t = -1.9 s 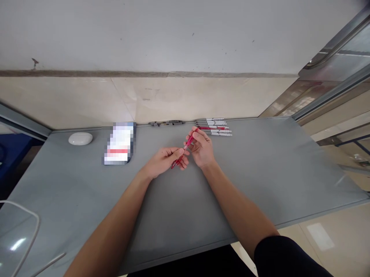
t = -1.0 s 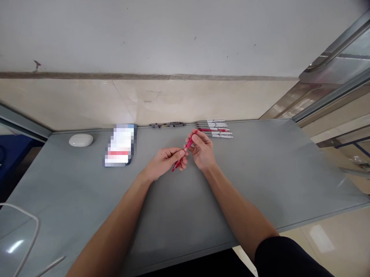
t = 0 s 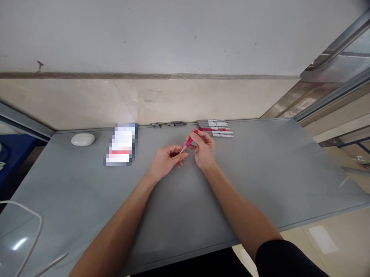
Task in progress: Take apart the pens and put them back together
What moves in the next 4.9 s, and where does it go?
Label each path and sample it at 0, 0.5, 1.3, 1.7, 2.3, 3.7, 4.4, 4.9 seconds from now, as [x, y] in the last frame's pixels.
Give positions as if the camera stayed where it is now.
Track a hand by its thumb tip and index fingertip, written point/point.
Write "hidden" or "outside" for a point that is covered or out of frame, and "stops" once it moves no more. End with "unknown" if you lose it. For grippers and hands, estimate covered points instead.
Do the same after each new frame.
clear pen barrel with red clicker: [180, 155] [181, 155] [180, 155] [180, 160] [181, 159] [173, 153] stops
red pen grip section: [191, 139] [191, 139] [190, 140] [191, 139] [191, 139] [184, 125] [184, 130] [187, 129]
left hand: [189, 154]/[187, 153] [188, 153]/[187, 159] [189, 155]/[188, 152] [189, 153]/[191, 160] [188, 154]/[190, 157] [174, 146]/[175, 141] stops
right hand: [192, 134]/[195, 134] [194, 134]/[195, 131] [193, 135]/[194, 133] [194, 135]/[194, 130] [195, 133]/[194, 129] [184, 125]/[178, 125] [187, 129]/[182, 131] [189, 128]/[184, 125]

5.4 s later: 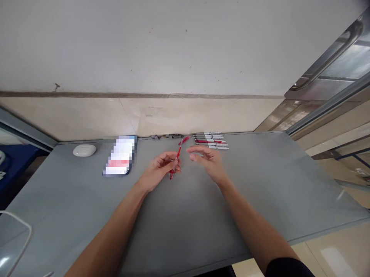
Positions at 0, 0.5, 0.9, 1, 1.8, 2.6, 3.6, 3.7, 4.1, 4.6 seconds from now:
clear pen barrel with red clicker: [174, 168] [179, 173] [179, 175] [179, 176] [176, 170] [176, 167] [178, 171] [179, 171] [178, 169] [177, 166]
red ink refill: [179, 152] [189, 162] [189, 162] [189, 163] [204, 155] [196, 164] [193, 167] [194, 167] [194, 166] [197, 166]
left hand: [178, 161]/[179, 157] [185, 171]/[187, 167] [187, 171]/[187, 171] [187, 171]/[187, 172] [176, 162]/[178, 158] [176, 162]/[176, 156] [180, 164]/[175, 160] [180, 164]/[175, 161] [179, 163]/[175, 160] [177, 161]/[178, 154]
right hand: [191, 155]/[189, 151] [195, 158]/[196, 154] [194, 159]/[196, 155] [194, 158]/[196, 154] [211, 145]/[212, 142] [200, 154]/[199, 152] [195, 158]/[196, 155] [195, 158]/[196, 154] [196, 157]/[196, 153] [199, 156]/[197, 152]

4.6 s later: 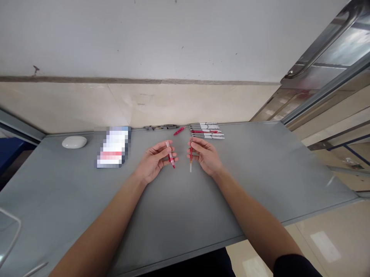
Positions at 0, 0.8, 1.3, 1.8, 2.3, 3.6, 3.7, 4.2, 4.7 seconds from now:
right hand: [193, 143]/[191, 140] [191, 145]/[190, 143] [191, 144]/[190, 142] [192, 143]/[190, 141] [193, 144]/[191, 142] [193, 143]/[192, 141] [192, 144]/[191, 141] [186, 149]/[185, 145] [188, 148]/[187, 145]

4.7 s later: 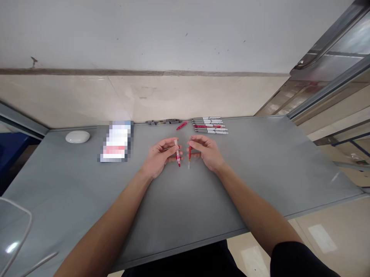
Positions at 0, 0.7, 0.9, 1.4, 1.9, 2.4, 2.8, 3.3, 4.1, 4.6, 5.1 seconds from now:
clear pen barrel with red clicker: [177, 154] [173, 148] [173, 148] [176, 148] [174, 146] [171, 141] [175, 136] [174, 139] [169, 145] [163, 146] [165, 141]
red ink refill: [190, 152] [190, 151] [190, 151] [193, 149] [190, 146] [193, 131] [196, 126] [189, 133] [182, 138] [163, 128] [165, 125]
left hand: [178, 147]/[179, 140] [172, 141]/[170, 137] [172, 141]/[169, 137] [176, 142]/[175, 137] [179, 139]/[178, 135] [181, 138]/[182, 134] [183, 139]/[187, 135] [182, 140]/[183, 139] [178, 147]/[180, 149] [166, 137]/[169, 136] [167, 133]/[170, 132]
right hand: [191, 142]/[190, 140] [193, 140]/[194, 138] [194, 139]/[195, 137] [197, 137]/[197, 136] [195, 135]/[195, 134] [201, 120]/[203, 120] [208, 115]/[209, 117] [198, 125]/[200, 127] [189, 133]/[191, 132] [187, 132]/[181, 128] [186, 125]/[179, 127]

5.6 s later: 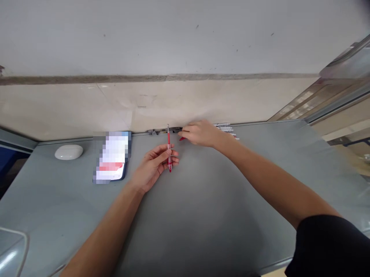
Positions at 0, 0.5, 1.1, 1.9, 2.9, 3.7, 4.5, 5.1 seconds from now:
clear pen barrel with red clicker: [169, 158] [171, 163] [174, 174] [176, 160] [180, 162] [180, 171] [183, 171] [185, 163]
red pen grip section: [183, 138] [195, 143] [203, 159] [214, 146] [216, 143] [201, 151] stops
red ink refill: [169, 139] [169, 141] [173, 151] [190, 152] [195, 156] hidden hidden hidden
left hand: [172, 150]/[175, 147] [174, 154]/[176, 149] [177, 165]/[179, 159] [187, 163]/[189, 163] [190, 165]/[191, 168] [191, 168]/[189, 174] [195, 166]/[194, 175] [195, 165]/[193, 170]
right hand: [189, 134]/[181, 137] [196, 143]/[194, 138] [203, 159]/[200, 150] [215, 145]/[218, 142] [219, 142]/[223, 137] [205, 147]/[206, 142] [208, 149]/[210, 144] [208, 146]/[211, 145]

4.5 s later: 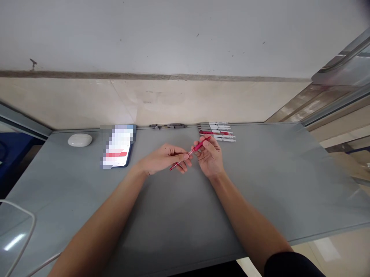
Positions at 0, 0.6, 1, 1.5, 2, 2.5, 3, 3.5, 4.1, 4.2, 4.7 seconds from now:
clear pen barrel with red clicker: [181, 160] [183, 154] [183, 159] [184, 154] [186, 155] [185, 160] [185, 153] [185, 162] [185, 154] [185, 154] [184, 159]

